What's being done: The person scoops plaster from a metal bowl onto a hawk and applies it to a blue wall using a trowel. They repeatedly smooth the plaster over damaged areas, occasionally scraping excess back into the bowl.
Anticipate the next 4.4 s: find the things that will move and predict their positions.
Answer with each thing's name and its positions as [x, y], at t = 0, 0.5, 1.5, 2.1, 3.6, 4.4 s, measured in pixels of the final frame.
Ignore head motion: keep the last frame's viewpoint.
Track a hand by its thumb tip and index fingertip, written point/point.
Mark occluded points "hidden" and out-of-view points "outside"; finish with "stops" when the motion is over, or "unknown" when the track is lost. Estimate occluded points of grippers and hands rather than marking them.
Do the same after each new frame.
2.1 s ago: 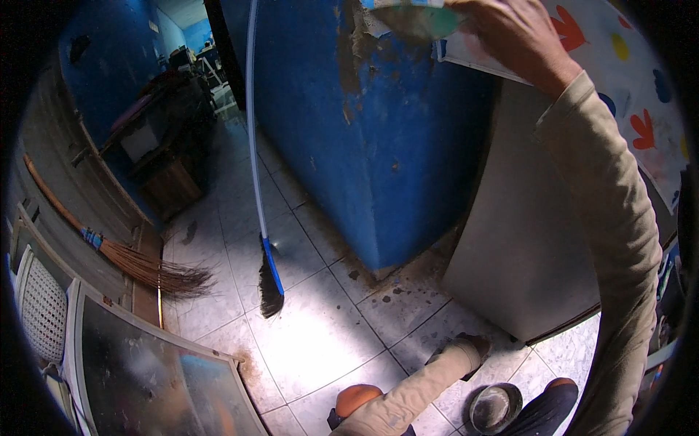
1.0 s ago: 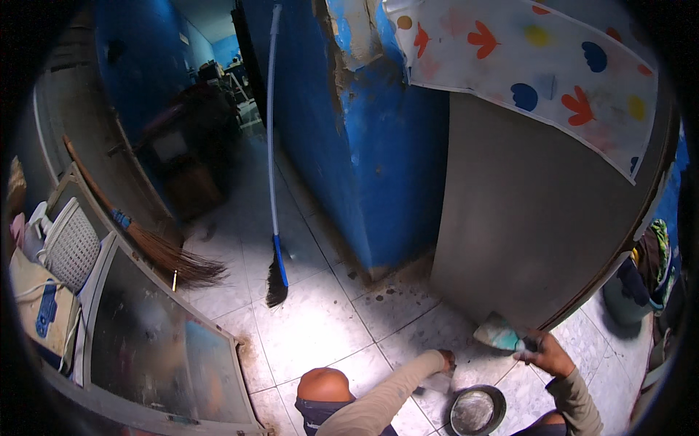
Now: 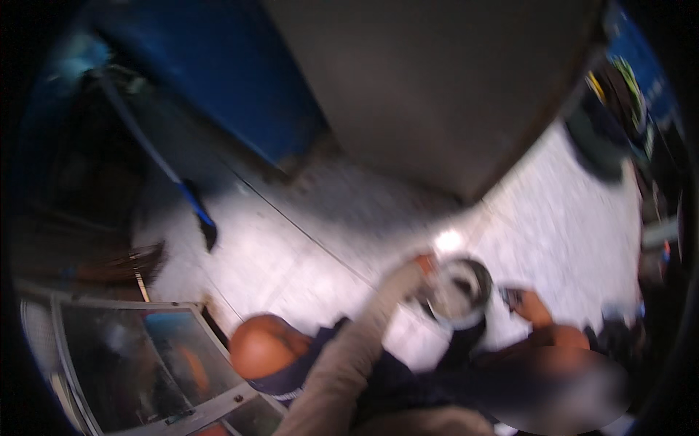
teal putty knife: [500, 290] [471, 280] [459, 294] [482, 277] [492, 275] [470, 295]
flat rectangular metal plaster plate (hawk): [424, 288] [415, 286] [417, 292] [423, 288] [429, 291] [425, 312]
round metal bowl: [457, 291] [455, 290] [463, 291] [464, 288] [476, 274] [484, 267]
left hand: [428, 271]/[425, 258] [435, 266]/[430, 255] [451, 276]/[443, 264] [455, 275]/[445, 259] [464, 271]/[456, 247] [453, 284]/[445, 250]
right hand: [502, 295]/[496, 286] [481, 282]/[486, 279] [471, 310]/[472, 306] [512, 283]/[498, 268] [514, 292]/[511, 277] [481, 314]/[483, 304]

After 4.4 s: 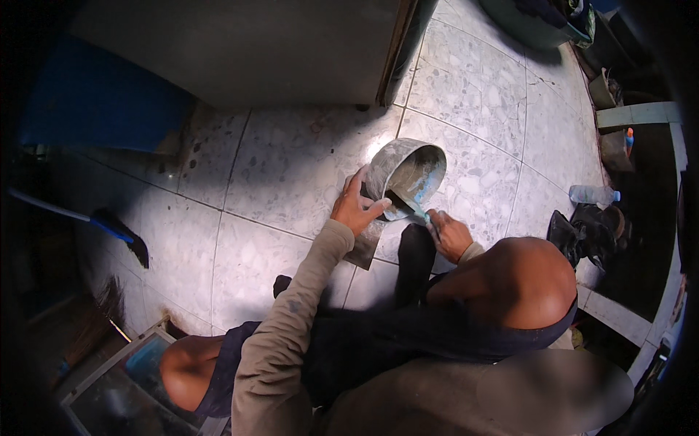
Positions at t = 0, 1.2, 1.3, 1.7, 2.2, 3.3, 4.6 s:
teal putty knife: [414, 209] [396, 223] [396, 221] [413, 194] [407, 191] [427, 142] [419, 160]
flat rectangular metal plaster plate (hawk): [364, 244] [355, 253] [354, 252] [336, 222] [320, 198] [359, 160] [358, 163]
round metal bowl: [406, 179] [400, 183] [399, 181] [376, 168] stops
left hand: [385, 203]/[365, 167] [378, 216]/[358, 181] [376, 215]/[356, 181] [326, 185]/[316, 187] [297, 184]/[303, 189] [331, 149]/[326, 135] [337, 144]/[338, 131]
right hand: [434, 227]/[432, 216] [407, 229]/[400, 237] [407, 224]/[399, 231] [426, 211]/[413, 213] [418, 212]/[404, 212] [443, 164]/[442, 140] [434, 176]/[424, 173]

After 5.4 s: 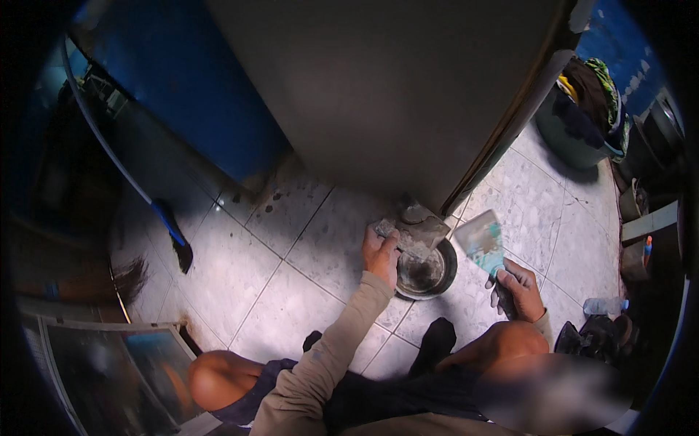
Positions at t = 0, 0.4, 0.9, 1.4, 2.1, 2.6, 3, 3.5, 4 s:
teal putty knife: [487, 251] [462, 247] [465, 243] [417, 264] [368, 240] [378, 242] [386, 236] hidden hidden
flat rectangular metal plaster plate (hawk): [416, 230] [428, 238] [391, 225] [290, 239] [252, 235] [290, 262] [322, 326] [211, 343] [106, 306]
left hand: [398, 234]/[388, 217] [417, 246]/[413, 233] [374, 243]/[365, 229] [265, 252]/[263, 243] [236, 255]/[232, 246] [271, 274]/[265, 273] [296, 331]/[293, 324] [183, 347]/[184, 336] [88, 303]/[95, 292]
right hand: [501, 272]/[489, 265] [484, 262]/[470, 256] [490, 260]/[474, 251] [453, 300]/[427, 281] [386, 251]/[373, 245] [395, 247]/[381, 257] [424, 252]/[400, 260] unknown

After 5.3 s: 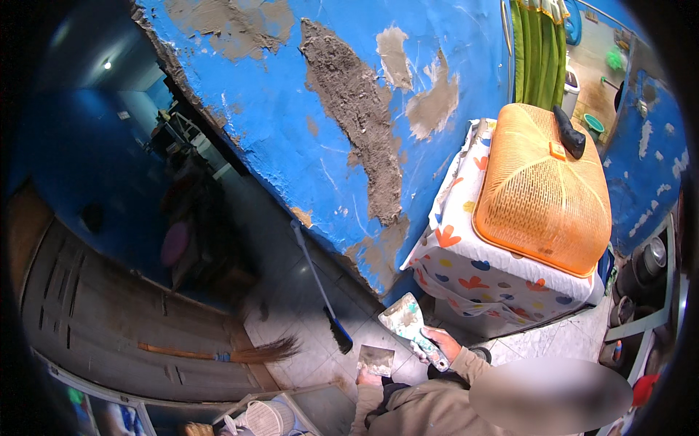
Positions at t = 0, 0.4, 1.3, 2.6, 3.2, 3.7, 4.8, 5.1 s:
teal putty knife: [412, 328] [403, 318] [384, 329] [382, 328] [385, 285] [394, 259] [382, 261] [366, 260]
flat rectangular metal plaster plate (hawk): [376, 361] [368, 344] [349, 338] [348, 342] [352, 343] [349, 345] [358, 345] [357, 343]
left hand: [359, 364]/[370, 363] [355, 344]/[362, 341] [337, 334]/[346, 332] [333, 339]/[341, 337] [336, 340]/[345, 346] [337, 344]/[334, 354] [342, 345]/[352, 347] [343, 343]/[351, 343]
right hand: [425, 330]/[412, 336] [417, 322]/[402, 326] [397, 337]/[379, 328] [385, 337]/[374, 321] [386, 288]/[393, 276] [401, 264]/[401, 251] [388, 272]/[390, 265] [375, 273]/[372, 267]

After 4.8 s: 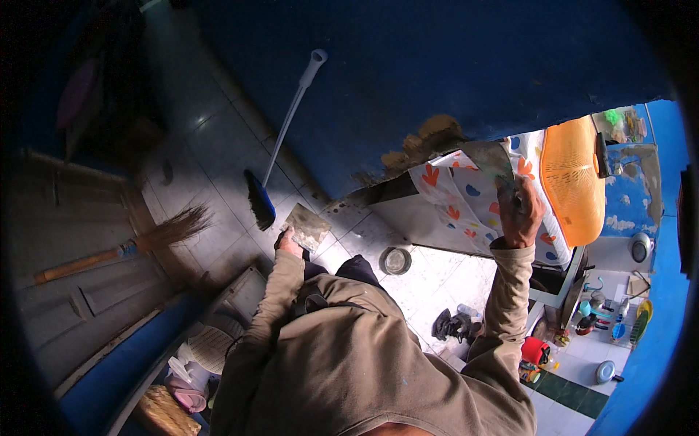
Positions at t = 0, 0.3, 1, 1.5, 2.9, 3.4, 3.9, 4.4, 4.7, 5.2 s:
teal putty knife: [499, 169] [508, 168] [497, 161] [482, 181] [500, 161] [466, 170] [509, 159] [477, 185] [471, 163] [479, 165]
flat rectangular metal plaster plate (hawk): [307, 228] [308, 226] [310, 224] [308, 226] [308, 225] [308, 226] [306, 226] [287, 231] [281, 231] [292, 228]
left hand: [290, 226]/[298, 229] [292, 225]/[298, 225] [290, 223]/[297, 224] [291, 225]/[298, 227] [289, 225]/[296, 224] [288, 225]/[294, 225] [291, 226]/[296, 226] [272, 225]/[284, 226] [268, 230]/[277, 226] [280, 224]/[283, 218]
right hand: [501, 183]/[512, 180] [512, 186]/[524, 183] [503, 178]/[513, 175] [489, 197]/[498, 194] [501, 181]/[513, 180] [476, 189]/[485, 186] [512, 182]/[523, 175] [484, 191]/[490, 184] [484, 174]/[487, 166] [487, 179]/[494, 178]

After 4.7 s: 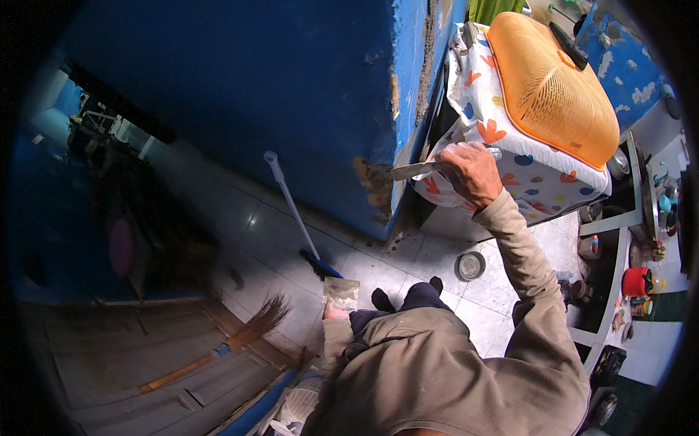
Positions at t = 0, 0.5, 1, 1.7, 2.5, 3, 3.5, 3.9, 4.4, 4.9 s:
teal putty knife: [428, 168] [437, 164] [404, 264] [414, 263] [427, 216] [427, 201] [422, 190] [437, 194] [425, 199] [425, 204]
flat rectangular metal plaster plate (hawk): [341, 293] [345, 288] [366, 260] [358, 252] [352, 275] [354, 279] stops
left hand: [328, 297]/[336, 291] [332, 290]/[335, 283] [354, 255]/[358, 243] [345, 261]/[339, 255] [345, 290]/[338, 279] [348, 294]/[341, 283] [349, 295]/[342, 284] [350, 293]/[345, 282] stops
right hand: [448, 168]/[444, 160] [453, 171]/[459, 166] [413, 255]/[416, 262] [439, 283]/[421, 267] [444, 234]/[437, 218] [441, 208]/[436, 196] [436, 191]/[430, 183] [454, 201]/[450, 191] [446, 208]/[439, 194] [442, 212]/[436, 199]

